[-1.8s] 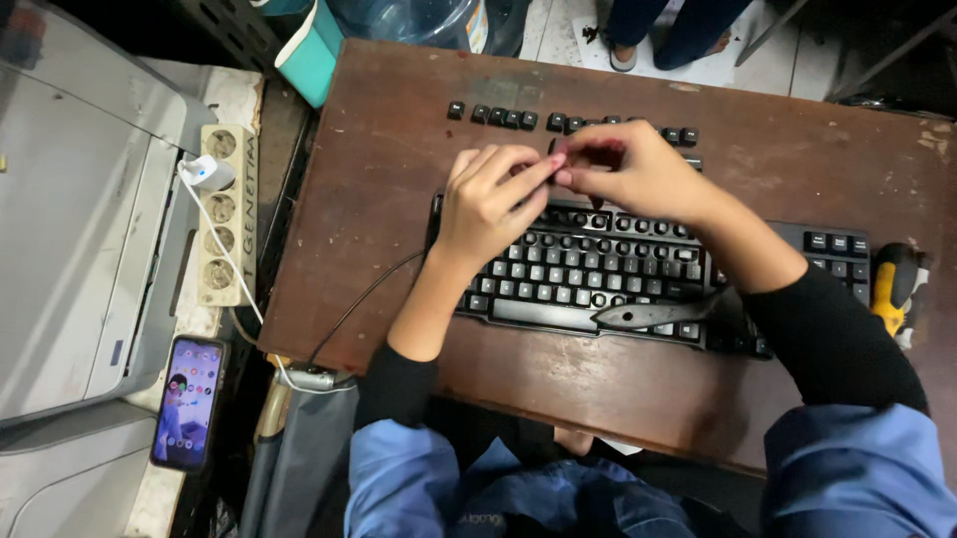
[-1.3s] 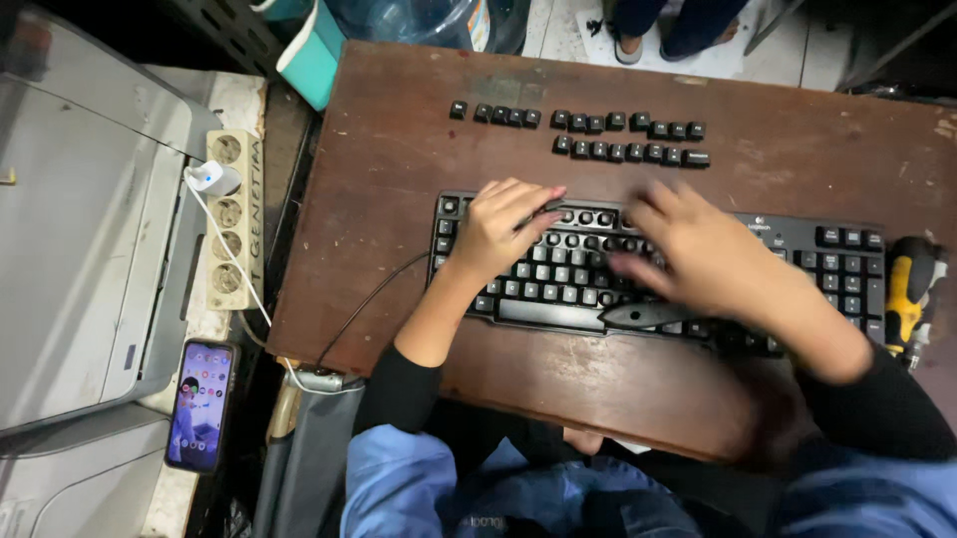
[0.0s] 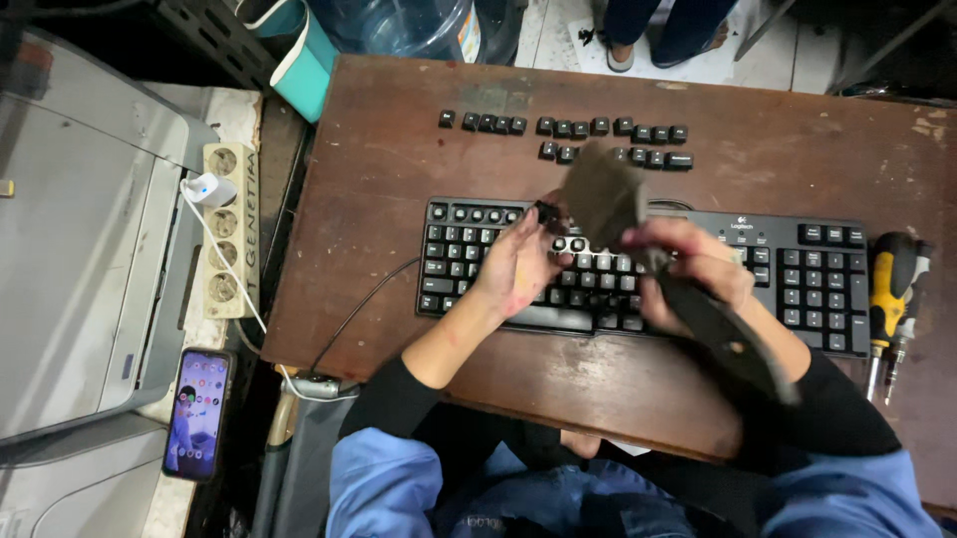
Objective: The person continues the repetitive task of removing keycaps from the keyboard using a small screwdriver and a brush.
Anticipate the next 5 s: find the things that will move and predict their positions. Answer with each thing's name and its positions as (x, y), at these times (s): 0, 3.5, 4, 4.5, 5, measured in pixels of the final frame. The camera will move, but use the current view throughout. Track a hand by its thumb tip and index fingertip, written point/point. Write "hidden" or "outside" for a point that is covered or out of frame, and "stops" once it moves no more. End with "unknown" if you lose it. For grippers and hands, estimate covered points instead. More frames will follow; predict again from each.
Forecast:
dark flat paintbrush: (661, 266) hidden hidden (883, 292) (615, 296)
black keycap: (546, 211) (519, 158) (531, 156) stops
left hand: (535, 211)/(549, 203) (521, 173)/(523, 148) (532, 171)/(533, 148) (475, 193)/(478, 183) (470, 207)/(475, 201)

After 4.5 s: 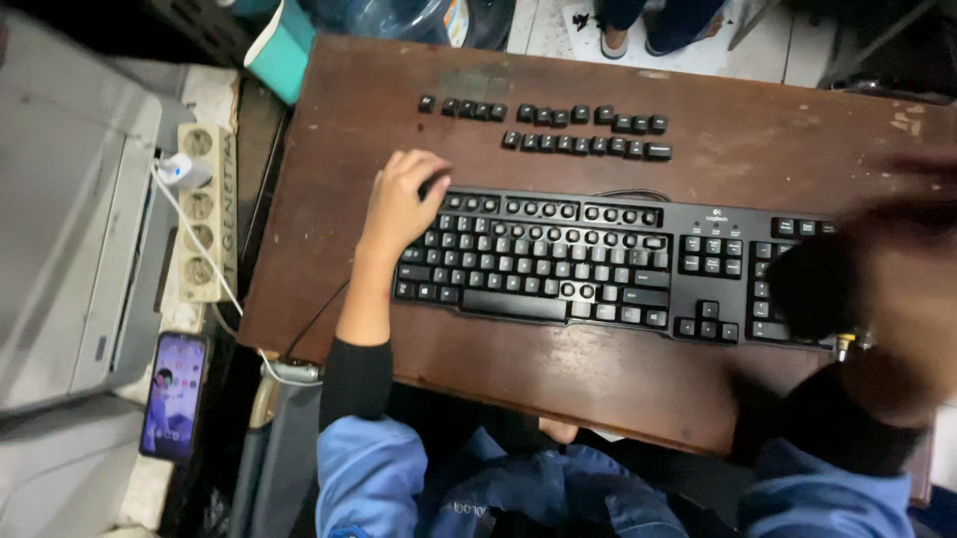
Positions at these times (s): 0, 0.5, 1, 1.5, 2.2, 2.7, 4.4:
dark flat paintbrush: (830, 276) (569, 283) (569, 283) (569, 283) (569, 283) (569, 283) (790, 91)
black keycap: hidden hidden hidden hidden (454, 212) (484, 213) (477, 156)
left hand: (449, 183)/(452, 172) (445, 198)/(449, 191) (449, 198)/(451, 194) (450, 199)/(451, 194) (467, 222)/(465, 199) (478, 216)/(488, 195) (478, 167)/(479, 152)
right hand: (787, 227)/(767, 185) (493, 239)/(470, 230) (493, 243)/(476, 225) (478, 237)/(474, 233) (474, 216)/(462, 206) (537, 224)/(544, 195) (662, 230)/(688, 205)

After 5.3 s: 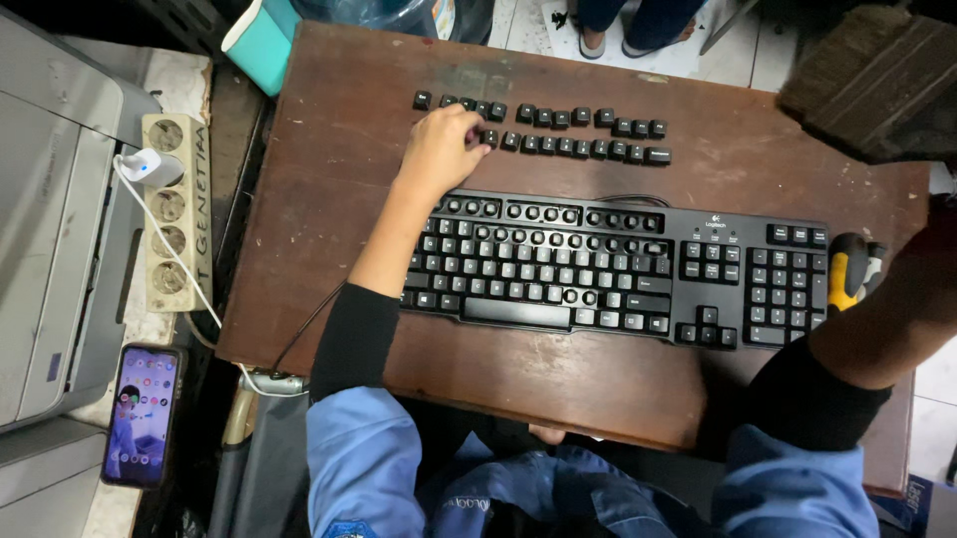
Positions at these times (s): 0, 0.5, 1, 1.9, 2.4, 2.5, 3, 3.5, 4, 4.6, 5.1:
dark flat paintbrush: hidden hidden (837, 250) (629, 337) (629, 337) (629, 337) (629, 337) hidden hidden (568, 190) (527, 214)
black keycap: hidden hidden hidden hidden hidden hidden hidden (460, 204) (443, 221) (435, 216) (433, 215)
left hand: (484, 154)/(482, 135) (465, 152)/(465, 133) (459, 241)/(460, 204) (415, 207)/(418, 195) (403, 198)/(416, 201) (403, 199)/(417, 200) (411, 198)/(415, 189) (437, 230)/(421, 190) (455, 234)/(447, 209) (452, 230)/(440, 206) (445, 227)/(438, 203)

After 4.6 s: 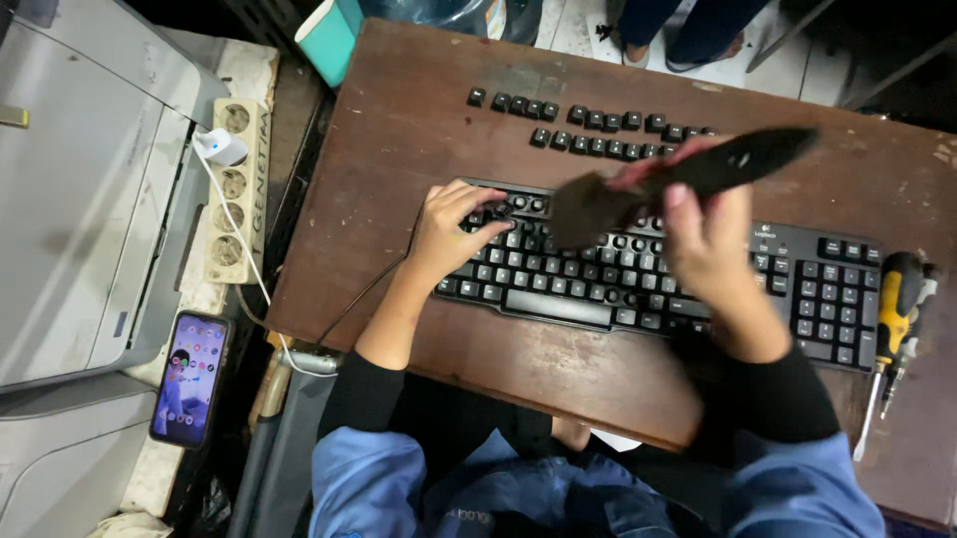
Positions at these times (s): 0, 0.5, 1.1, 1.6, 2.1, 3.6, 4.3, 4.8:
dark flat paintbrush: (665, 179) (615, 203) (621, 252) (629, 288) (621, 295) (621, 295) (621, 295) (614, 274)
black keycap: (499, 209) (500, 208) (516, 189) (531, 170) (525, 169) (525, 133) stops
left hand: (512, 225)/(504, 201) (507, 221)/(504, 197) (507, 165)/(532, 169) (513, 167)/(541, 167) (529, 177)/(535, 182) (483, 160)/(493, 166) (481, 158)/(483, 163) (502, 229)/(506, 205)
right hand: (668, 174)/(666, 164) (608, 220)/(632, 192) (619, 291)/(656, 269) (604, 291)/(621, 272) (543, 192)/(544, 169) (528, 149)/(539, 119) (557, 131)/(560, 106) (613, 297)/(620, 256)

